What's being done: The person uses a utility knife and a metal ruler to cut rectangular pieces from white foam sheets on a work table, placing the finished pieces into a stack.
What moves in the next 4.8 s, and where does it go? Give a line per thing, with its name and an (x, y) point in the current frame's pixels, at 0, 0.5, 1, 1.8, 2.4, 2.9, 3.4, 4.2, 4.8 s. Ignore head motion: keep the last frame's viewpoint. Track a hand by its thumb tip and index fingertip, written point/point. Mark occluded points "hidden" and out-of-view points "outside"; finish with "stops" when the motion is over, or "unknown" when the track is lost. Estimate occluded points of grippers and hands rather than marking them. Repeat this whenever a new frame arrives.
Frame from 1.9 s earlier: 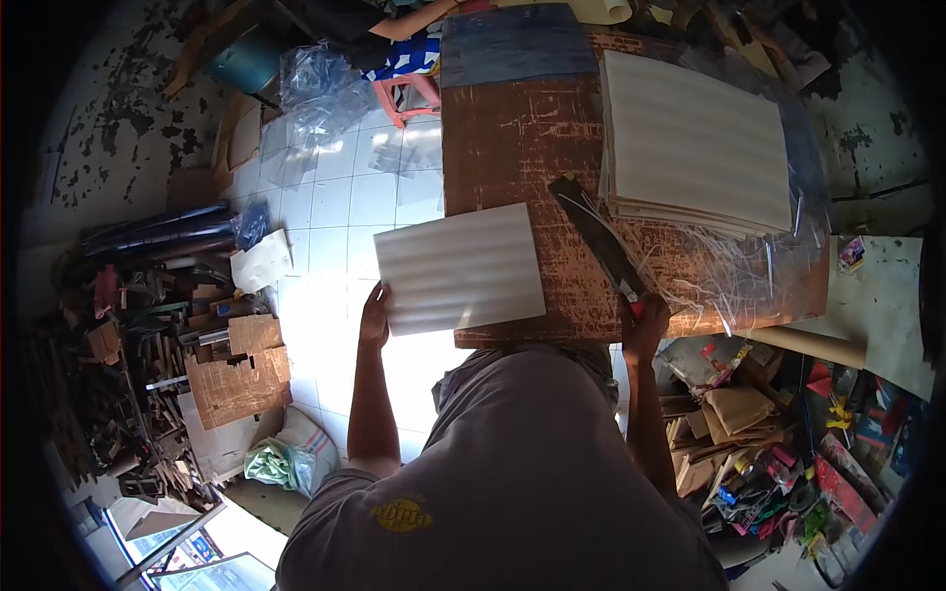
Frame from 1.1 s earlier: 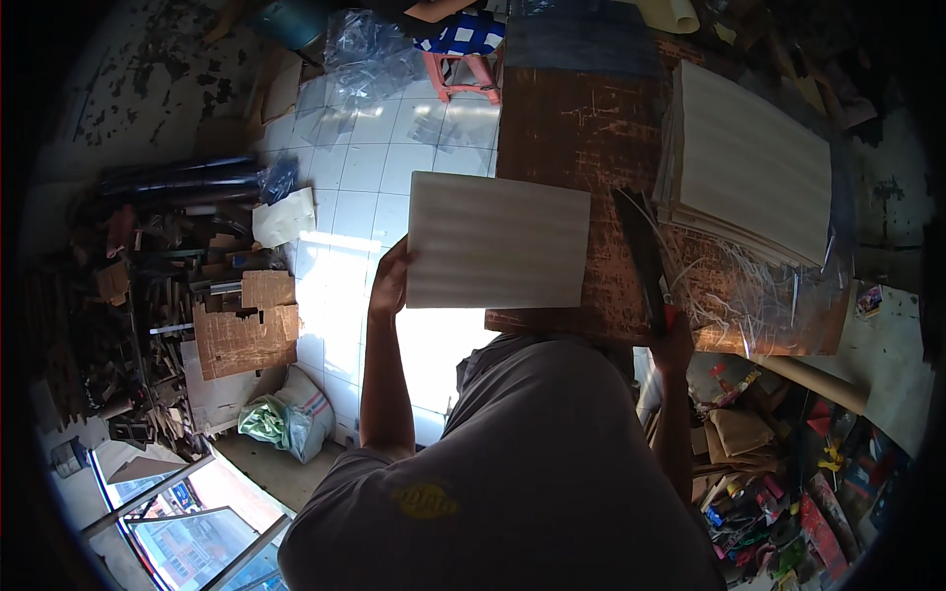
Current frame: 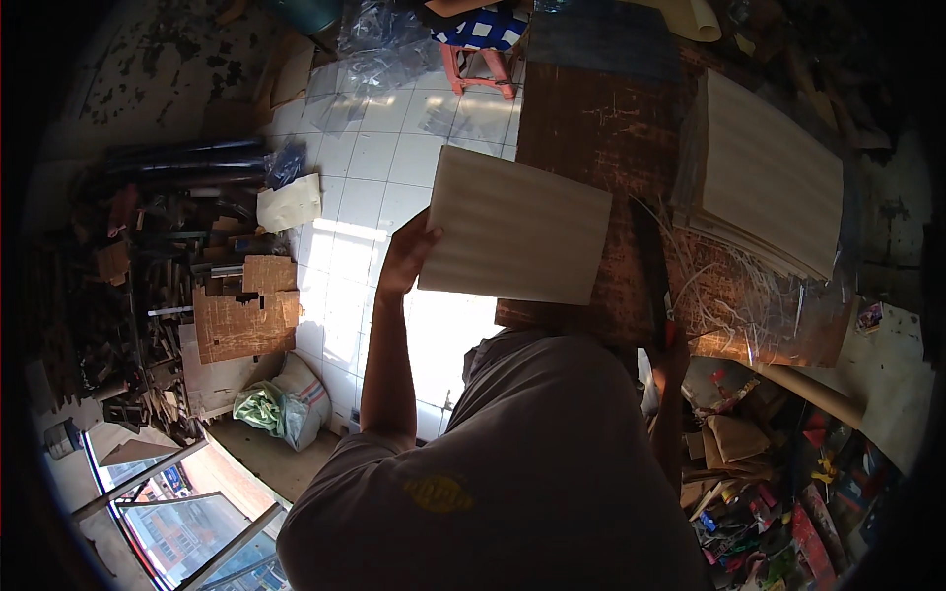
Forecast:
white foam sheet with brown cardboard backing: (516, 228) (548, 227) (551, 235) (538, 251) stops
long dark metal ruler: (652, 266) (660, 285) (664, 292) (604, 230) stops
red utility knife: (668, 328) (671, 338) (674, 354) (618, 292) (617, 309) stops
left hand: (440, 230)/(447, 204) (427, 253)/(426, 241) (450, 249)/(454, 230) (503, 247)/(473, 214) (603, 243)/(597, 195) (602, 242)/(597, 195) (603, 250)/(597, 194) stops
right hand: (643, 338)/(667, 328) (644, 344)/(668, 338) (651, 365)/(673, 357) (599, 302)/(627, 299) (603, 313)/(631, 301) stops

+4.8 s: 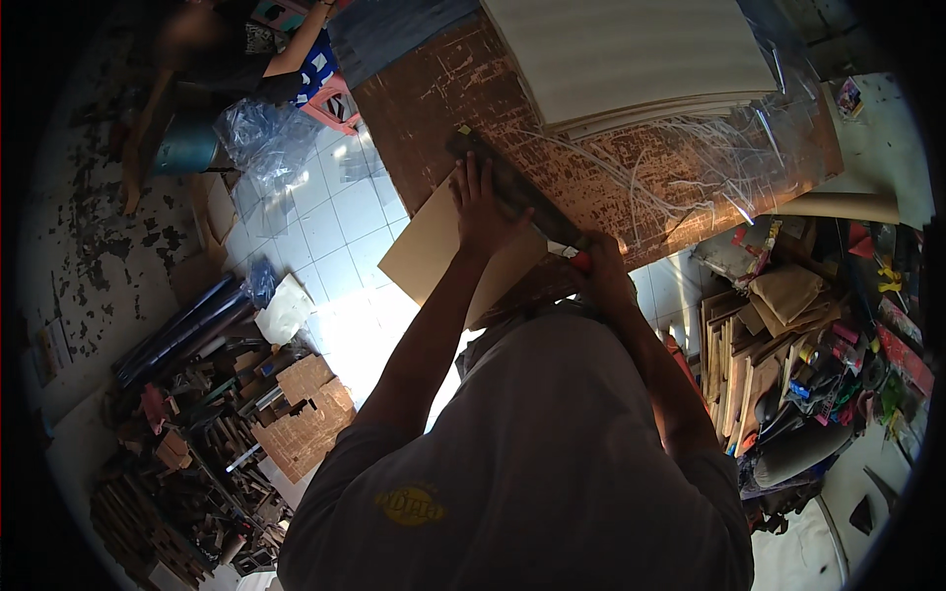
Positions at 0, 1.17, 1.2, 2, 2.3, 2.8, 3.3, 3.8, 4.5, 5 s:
red utility knife: (578, 259) (537, 208) (536, 210) (562, 236) (563, 240) (560, 245) (551, 238) (544, 241) (559, 235) (561, 243)
left hand: (530, 211)/(486, 159) (530, 213)/(486, 159) (529, 212)/(486, 160) (566, 255)/(562, 230) (567, 268)/(559, 242) (556, 262)/(547, 235) (547, 266)/(531, 237) (545, 255)/(533, 226) (555, 251)/(544, 260) (553, 252)/(550, 267)
right hand: (568, 270)/(584, 241) (531, 178)/(527, 212) (534, 181)/(530, 217) (579, 227)/(569, 271) (583, 235)/(569, 281) (574, 241)/(552, 281) (560, 249)/(540, 277) (546, 270)/(542, 267) (550, 270)/(554, 249) (555, 268)/(563, 233)

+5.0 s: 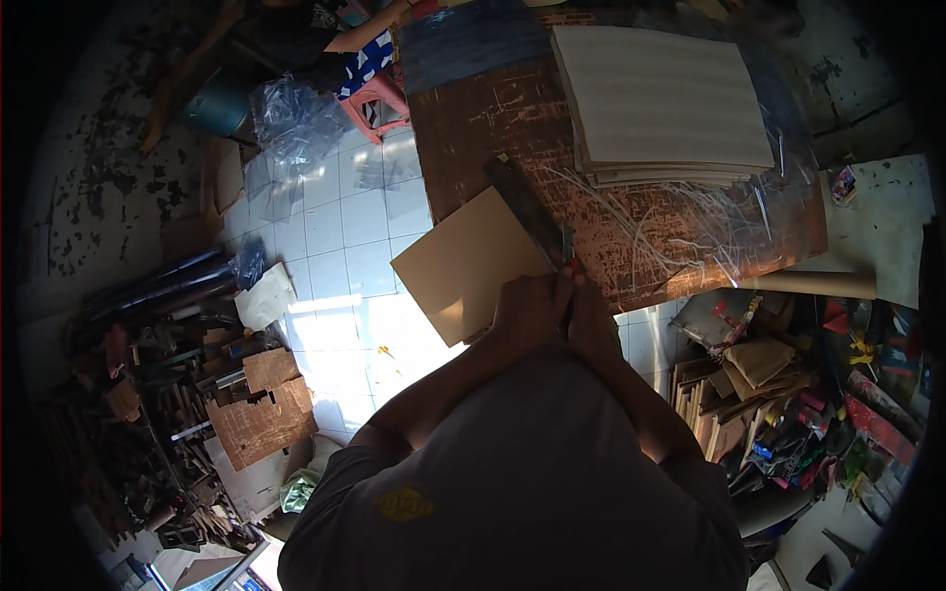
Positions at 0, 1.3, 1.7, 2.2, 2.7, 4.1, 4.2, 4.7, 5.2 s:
red utility knife: (572, 269) (562, 274) (567, 242) (557, 204) (536, 189) (574, 230) (551, 193) (546, 194) (610, 297)
left hand: (567, 272)/(559, 289) (563, 292)/(556, 283) (547, 247)/(517, 186) (551, 261)/(521, 195) (553, 260)/(524, 196) (549, 258)/(522, 204) (551, 259)/(523, 202) (553, 258)/(525, 193) unknown
right hand: (560, 293)/(574, 261) (577, 264)/(560, 303) (566, 241)/(572, 236) (546, 219)/(557, 207) (531, 182)/(532, 177) (573, 233)/(577, 232) (549, 197)/(556, 199) (538, 195)/(546, 196) (614, 298)/(611, 303)

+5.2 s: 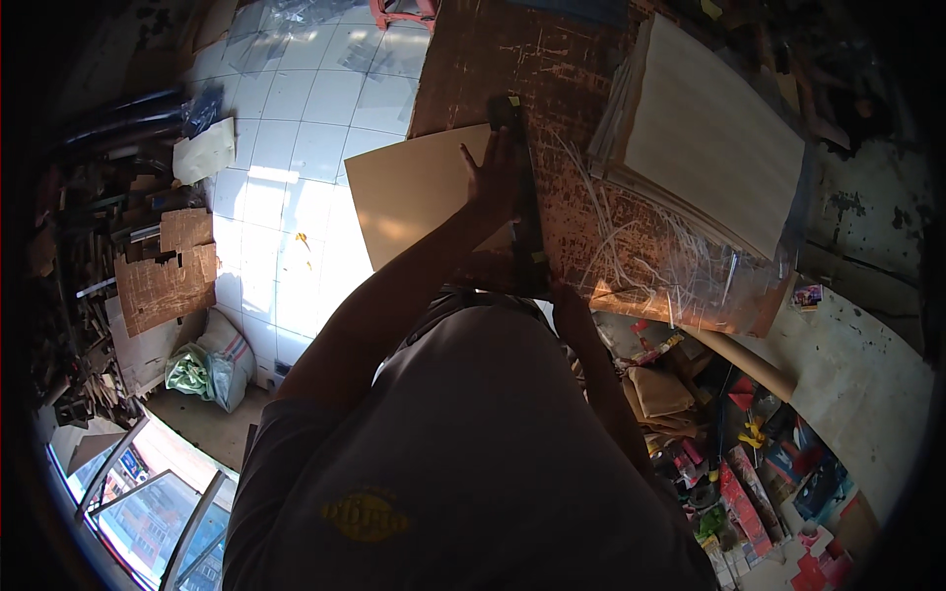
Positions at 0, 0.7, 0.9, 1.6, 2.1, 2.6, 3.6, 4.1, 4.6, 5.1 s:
white foam sheet with brown cardboard backing: (435, 198) (434, 195) (430, 197) (433, 193) (435, 190) (439, 191) (440, 190) (437, 191) (432, 196) (407, 162)
long dark metal ruler: (523, 191) (522, 188) (518, 190) (519, 192) (521, 193) (523, 193) (525, 190) (523, 192) (514, 183) (572, 212)
red utility knife: (554, 284) (537, 150) (540, 204) (562, 229) (543, 254) (550, 268) (532, 152) (541, 259) (519, 251) (586, 292)
right hand: (558, 287)/(553, 288) (530, 139)/(532, 142) (536, 202)/(537, 210) (556, 239)/(558, 245) (537, 265)/(543, 263) (544, 276)/(551, 269) (524, 147)/(526, 153) (541, 273)/(549, 262) (502, 270)/(537, 251) (558, 300)/(591, 282)

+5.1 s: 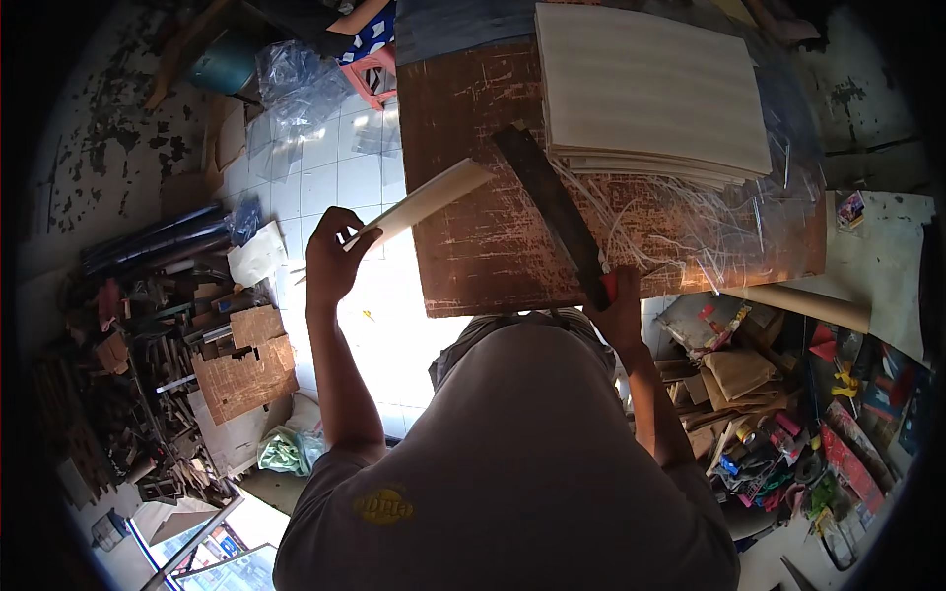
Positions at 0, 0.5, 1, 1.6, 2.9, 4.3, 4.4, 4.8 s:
white foam sheet with brown cardboard backing: (402, 217) (441, 235) (438, 235) (434, 240) stops
long dark metal ruler: (559, 211) (539, 219) (486, 204) stops
red utility knife: (608, 284) (593, 284) (525, 263) (539, 264) (476, 165) (511, 206) (492, 188) (479, 167)
left hand: (376, 236)/(358, 231) (475, 299)/(466, 285) (482, 210)/(459, 174) (492, 217)/(462, 173) (505, 229)/(460, 171) stops
right hand: (584, 299)/(609, 272) (575, 301)/(597, 273) (519, 277)/(540, 252) (522, 275)/(548, 252) (473, 166)/(479, 159) (508, 212)/(516, 206) (489, 192)/(496, 185) (475, 174)/(484, 171)

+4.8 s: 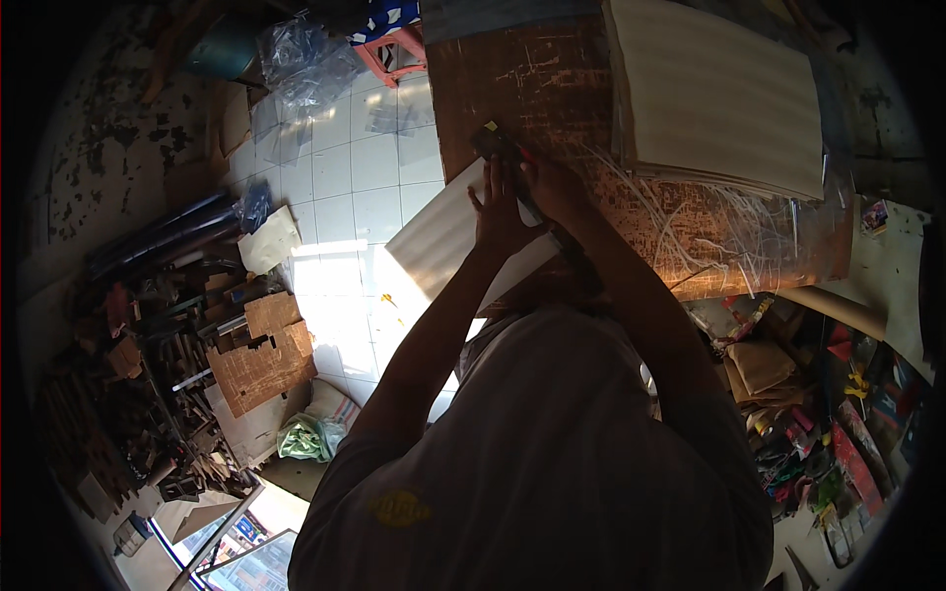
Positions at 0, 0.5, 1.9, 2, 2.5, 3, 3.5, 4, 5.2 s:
white foam sheet with brown cardboard backing: (475, 238) (476, 238) (474, 239) (474, 242) (474, 241) (471, 242) (465, 236) (486, 253) (492, 280)
long dark metal ruler: (540, 204) (542, 205) (544, 204) (543, 206) (546, 206) (537, 197) (621, 196) (636, 221) (636, 221)
red utility knife: (526, 158) (542, 187) (599, 254) (597, 254) (606, 264) (583, 251) (653, 262) (624, 268) (662, 329)
left hand: (552, 227)/(506, 162) (551, 228)/(507, 162) (567, 236)/(516, 164) (572, 240)/(520, 167) (573, 240)/(520, 167) (498, 199)/(445, 166) (428, 216)/(404, 213) (433, 218)/(414, 210) (428, 253)/(385, 224)
right hand: (524, 166)/(530, 162) (541, 187)/(542, 174) (596, 261)/(606, 260) (594, 261)/(605, 259) (604, 273)/(616, 273) (566, 272)/(595, 248) (626, 269)/(658, 256) (589, 301)/(590, 292) (615, 326)/(621, 315)

